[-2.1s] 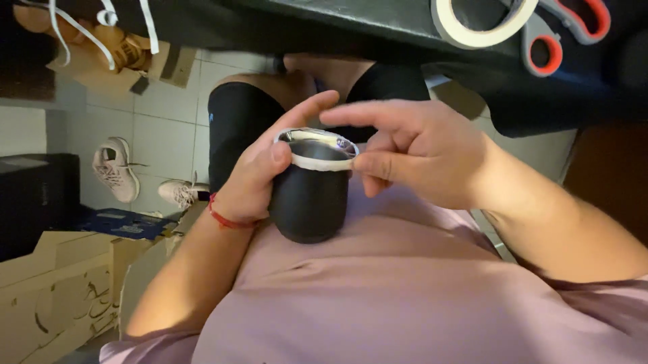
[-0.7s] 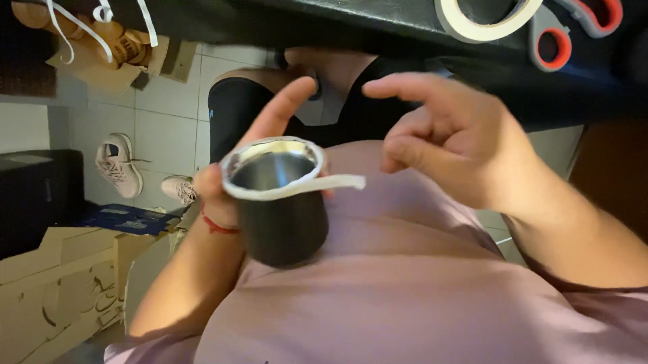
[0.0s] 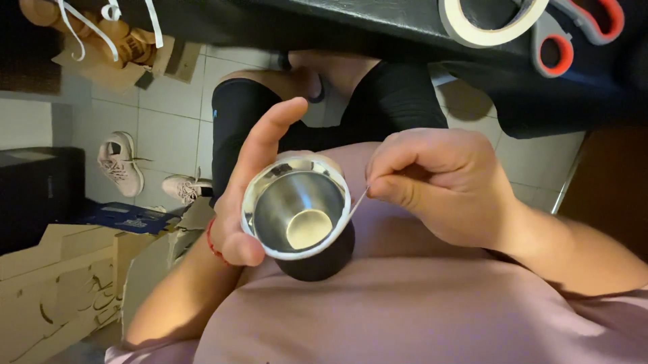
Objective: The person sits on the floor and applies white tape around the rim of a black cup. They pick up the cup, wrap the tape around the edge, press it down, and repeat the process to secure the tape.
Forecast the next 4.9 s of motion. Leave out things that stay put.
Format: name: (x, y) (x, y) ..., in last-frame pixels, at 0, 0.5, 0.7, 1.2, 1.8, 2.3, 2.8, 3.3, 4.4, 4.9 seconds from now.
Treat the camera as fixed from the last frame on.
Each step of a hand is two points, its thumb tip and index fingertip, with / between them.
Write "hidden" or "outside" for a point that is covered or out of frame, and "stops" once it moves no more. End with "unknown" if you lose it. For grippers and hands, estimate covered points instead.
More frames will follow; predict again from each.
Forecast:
black cup with steel interior: (303, 215) (302, 231) (309, 240) (312, 239) (291, 217) (294, 231) (300, 223) (320, 234) (342, 234) (337, 232)
white tape strip: (322, 246) (324, 279) (326, 294) (320, 282) (289, 207) (288, 200) (284, 188) (309, 197) (325, 202) (315, 202)
left hand: (258, 256)/(303, 101) (268, 283)/(310, 120) (276, 295)/(328, 131) (249, 271)/(337, 125) (233, 225)/(241, 199) (261, 210)/(287, 206) (292, 204)/(292, 162) (276, 216)/(300, 208) (298, 224)/(309, 218) (299, 220)/(314, 192)
right hand: (374, 185)/(377, 190) (359, 197)/(361, 200) (363, 218)/(368, 211) (350, 199)/(356, 182) (324, 208)/(324, 202) (321, 194)/(317, 201) (318, 184)/(318, 186) (343, 169)/(345, 189) (352, 185)/(361, 196) (351, 190)/(352, 196)

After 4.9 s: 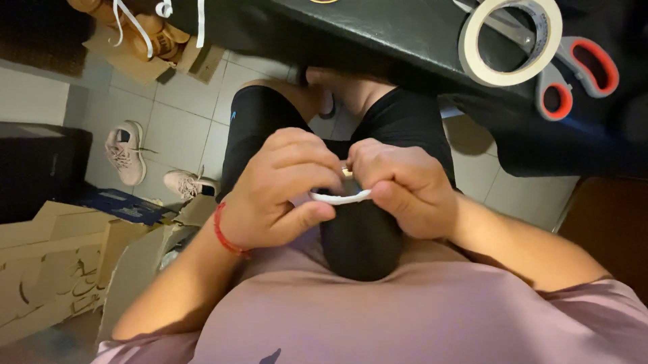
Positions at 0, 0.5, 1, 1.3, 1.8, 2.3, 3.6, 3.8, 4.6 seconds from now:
black cup with steel interior: (359, 229) (353, 225) (353, 229) (365, 224) (345, 217) (363, 206) outside outside outside
white tape strip: (342, 199) (329, 191) (357, 195) (351, 202) (336, 191) (352, 184) outside (383, 5) (384, 2)
left hand: (329, 211)/(339, 192) (343, 199)/(335, 183) (341, 212)/(344, 197) (336, 218)/(351, 207) (325, 205)/(342, 196) (307, 204)/(345, 183) outside outside outside
right hand: (380, 189)/(373, 199) (355, 187)/(353, 185) (346, 205)/(362, 205) (369, 187)/(376, 194) (360, 178)/(362, 199) (375, 140)/(381, 165) (358, 12)/outside (349, 16)/outside (358, 11)/outside

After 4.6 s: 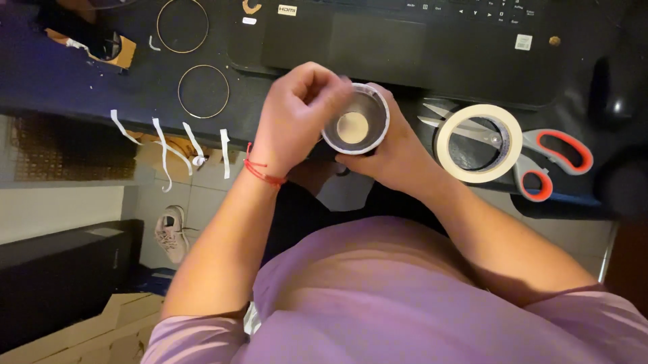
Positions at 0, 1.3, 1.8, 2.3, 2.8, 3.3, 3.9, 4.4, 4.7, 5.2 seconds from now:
thin gold ring: (204, 91) (314, 111) (353, 118) stops
left hand: (347, 87)/(340, 97) (333, 154)/(302, 64) (363, 156)/(349, 68) (365, 156)/(345, 71) (368, 161)/(350, 74) (332, 88)/(336, 101) (334, 168)/(340, 142) (329, 146)/(328, 137) (324, 145)/(322, 130) (350, 151)/(365, 162)
right hand: (339, 158)/(359, 88) (336, 155)/(358, 89) (352, 154)/(370, 82) (415, 145)/(410, 88) (382, 85)/(394, 110) (380, 85)/(392, 111) (383, 87)/(385, 110) (377, 88)/(369, 97) (373, 81)/(379, 105) (370, 81)/(373, 104)

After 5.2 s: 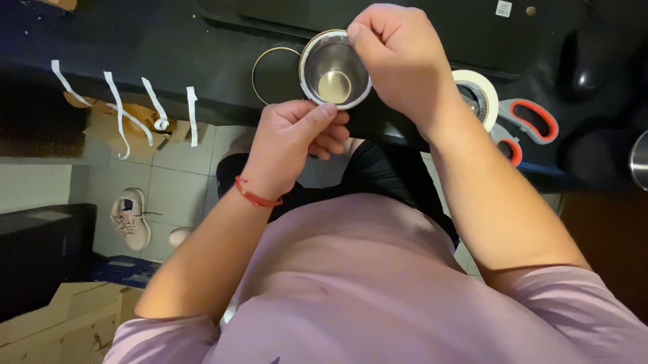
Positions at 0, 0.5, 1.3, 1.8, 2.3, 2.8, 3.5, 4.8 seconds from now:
thin gold ring: (333, 68) (332, 69) (338, 74) (337, 74) (334, 77) (332, 78) (333, 78) (326, 79)
left hand: (333, 106)/(347, 121) (324, 107)/(336, 125) (312, 104)/(305, 129) (311, 98)/(313, 128) (306, 93)/(313, 127) (307, 93)/(312, 126) (302, 40)/(293, 66) (303, 67)/(300, 78)
right hand: (355, 28)/(358, 57) (358, 41)/(350, 57) (369, 69)/(358, 55) (369, 71)/(359, 53) (368, 68)/(350, 59) (339, 31)/(373, 58) (340, 31)/(366, 61) (335, 48)/(324, 27)

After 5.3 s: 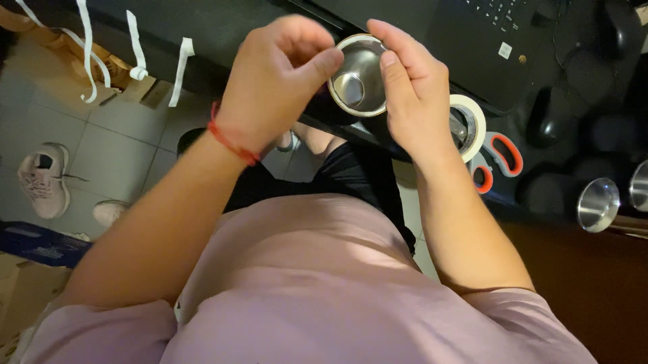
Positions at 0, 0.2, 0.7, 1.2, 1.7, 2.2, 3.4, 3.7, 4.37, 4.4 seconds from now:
white tape strip: (361, 113) (361, 113) (378, 113) (373, 113) (395, 96) (386, 109) (378, 112) (369, 113) stops
left hand: (339, 55)/(335, 59) (360, 137)/(366, 111) (364, 114)/(370, 115) (361, 114)/(369, 116) (366, 106)/(368, 116) (363, 117)/(370, 114) (364, 109)/(367, 116) (358, 112)/(358, 106) (353, 106)/(350, 112) (354, 106)/(351, 111)
right hand: (388, 53)/(371, 27) (392, 51)/(374, 26) (385, 79)/(380, 29) (382, 90)/(381, 29) (377, 101)/(383, 28) (382, 135)/(396, 38) (390, 105)/(387, 108) (381, 108)/(387, 105) (378, 113)/(381, 113) (378, 113)/(381, 113)

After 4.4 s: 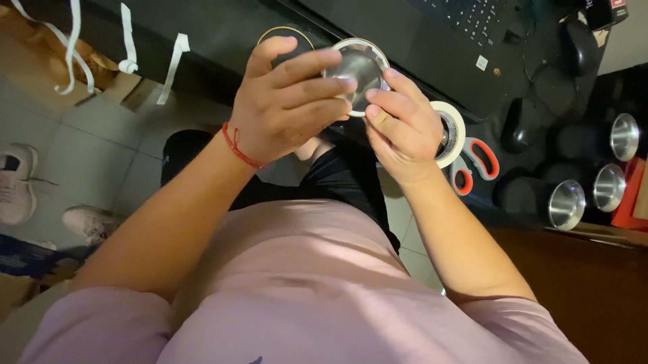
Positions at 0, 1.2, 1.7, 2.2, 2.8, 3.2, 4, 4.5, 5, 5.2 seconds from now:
black cup with steel interior: (356, 79) (410, 162) (384, 193) (354, 330) (332, 325) (343, 300) (335, 288) (324, 286) stops
white tape strip: (358, 114) (363, 152) (347, 160) (349, 301) (333, 301) (335, 291) (339, 272) (325, 269) stops
thin gold ring: (357, 77) (357, 150) (345, 158) (353, 285) (333, 283) (337, 267) (335, 255) (321, 251) stops
left hand: (347, 102)/(343, 108) (318, 210)/(302, 120) (305, 192)/(313, 182) (319, 292)/(319, 291) (308, 308)/(315, 295) (319, 300)/(316, 287) (312, 279)/(317, 273) (306, 279)/(310, 268) (300, 275)/(309, 268) (289, 274)/(297, 265)
right hand: (368, 112)/(371, 112) (401, 208)/(461, 128) (366, 266)/(451, 187) (385, 322)/(370, 289) (361, 307)/(346, 284) (358, 295)/(355, 284) (350, 284)/(340, 267) (340, 270)/(342, 265) (334, 271)/(341, 265) (345, 284)/(326, 249)

